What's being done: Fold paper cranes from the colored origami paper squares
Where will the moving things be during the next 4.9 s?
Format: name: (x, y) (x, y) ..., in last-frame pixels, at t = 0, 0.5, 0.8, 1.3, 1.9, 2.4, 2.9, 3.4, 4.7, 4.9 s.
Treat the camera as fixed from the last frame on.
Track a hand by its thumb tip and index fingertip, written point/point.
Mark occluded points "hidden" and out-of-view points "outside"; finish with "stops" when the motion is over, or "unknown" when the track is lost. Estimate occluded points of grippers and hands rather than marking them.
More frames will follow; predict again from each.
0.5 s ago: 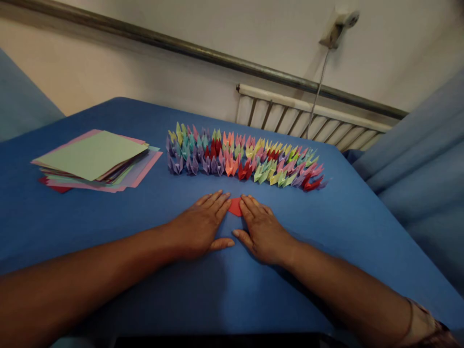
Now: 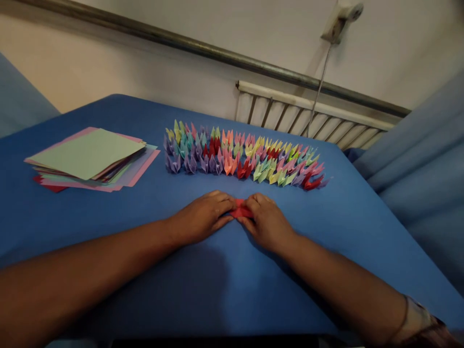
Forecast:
red origami paper: (240, 208) (242, 207) (242, 204) (241, 207) (241, 207) (241, 200) (241, 191) stops
left hand: (236, 220)/(241, 213) (242, 221)/(242, 217) (240, 216)/(242, 213) (236, 208)/(235, 212) (234, 211)/(237, 214) (238, 204)/(236, 203) (241, 189)/(240, 185) (237, 189)/(241, 189) unknown
right hand: (239, 219)/(242, 210) (245, 214)/(244, 213) (246, 212)/(243, 211) (249, 210)/(250, 214) (248, 221)/(243, 218) (247, 215)/(240, 206) (246, 209)/(238, 200) (246, 208)/(239, 198) (249, 193)/(247, 195) (248, 192)/(249, 195)

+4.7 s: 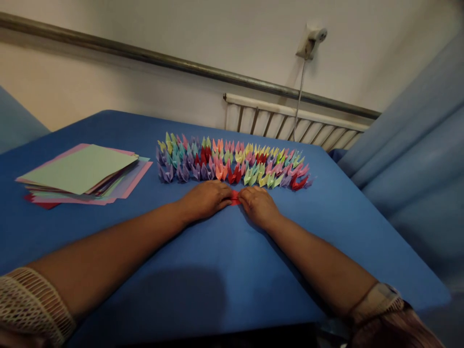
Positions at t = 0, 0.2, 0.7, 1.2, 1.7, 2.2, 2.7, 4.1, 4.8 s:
right hand: (240, 198)/(239, 199) (240, 196)/(241, 199) (242, 194)/(242, 195) (237, 194)/(242, 192) (235, 200)/(237, 197) (237, 199)/(236, 197) (234, 202)/(237, 195) (240, 203)/(240, 206) (241, 208)/(235, 210)

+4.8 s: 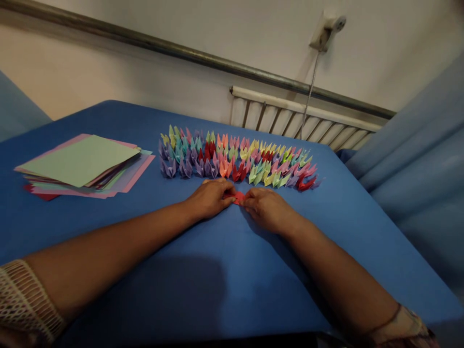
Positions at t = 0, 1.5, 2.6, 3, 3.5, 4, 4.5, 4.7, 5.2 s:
left hand: (234, 199)/(234, 198) (235, 199)/(236, 198) (238, 199)/(238, 202) (234, 196)/(231, 201) (234, 197)/(233, 199) (237, 200)/(236, 200) (240, 201)/(240, 201) (238, 198)/(237, 200) (242, 192)/(240, 193)
right hand: (245, 207)/(239, 208) (240, 200)/(239, 195) (240, 202)/(238, 201) (240, 196)/(241, 198) (241, 199)/(244, 196) (239, 202)/(244, 200) (239, 202)/(242, 202) (241, 194)/(244, 189) (239, 188)/(246, 195)

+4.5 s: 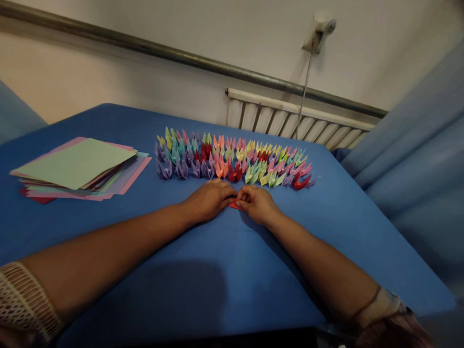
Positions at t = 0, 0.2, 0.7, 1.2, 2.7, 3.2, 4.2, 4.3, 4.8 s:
red origami paper: (234, 203) (236, 199) (236, 193) (237, 194) (236, 188) (236, 191) (236, 201) (237, 203) (237, 190)
left hand: (237, 201)/(237, 201) (235, 198)/(233, 200) (238, 192)/(236, 192) (238, 193)/(234, 192) (237, 189)/(235, 188) (237, 188)/(228, 182) (237, 186)/(232, 192) (236, 184)/(233, 192) (237, 189)/(229, 187)
right hand: (236, 202)/(239, 202) (237, 194)/(241, 189) (235, 188)/(242, 195) (238, 188)/(242, 194) (240, 191)/(240, 187) (239, 187)/(245, 183) (236, 195)/(241, 202) (237, 195)/(241, 201) (241, 187)/(244, 191)

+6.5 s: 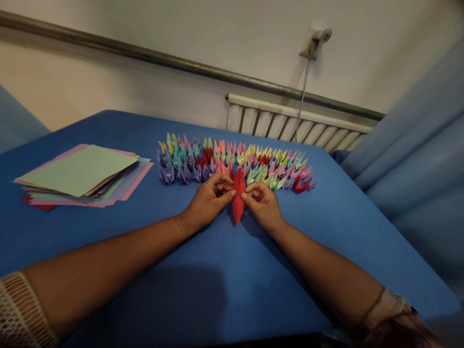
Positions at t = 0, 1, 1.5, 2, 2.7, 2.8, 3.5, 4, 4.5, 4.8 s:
red origami paper: (239, 196) (240, 192) (239, 181) (238, 183) (239, 187) (238, 187) (240, 191) (242, 188) (238, 187) (238, 187)
left hand: (237, 193)/(233, 185) (242, 199)/(240, 192) (238, 192)/(237, 193) (238, 190)/(236, 197) (241, 199)/(233, 182) (240, 198)/(233, 183) (242, 198)/(235, 189) (244, 198)/(238, 194) stops

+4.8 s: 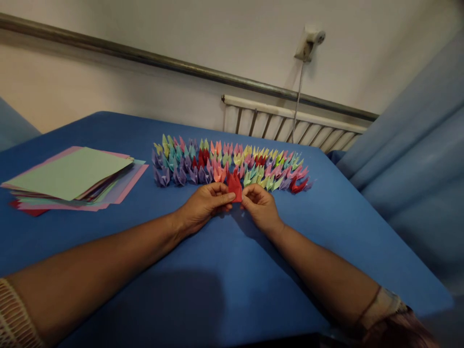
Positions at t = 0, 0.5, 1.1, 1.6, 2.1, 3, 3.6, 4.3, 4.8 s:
left hand: (237, 196)/(232, 196) (241, 202)/(233, 196) (239, 201)/(233, 194) (238, 197)/(231, 195) (237, 196)/(232, 199) (242, 207)/(236, 194) (238, 197)/(232, 195) (241, 201)/(234, 201) (240, 206)/(232, 204)

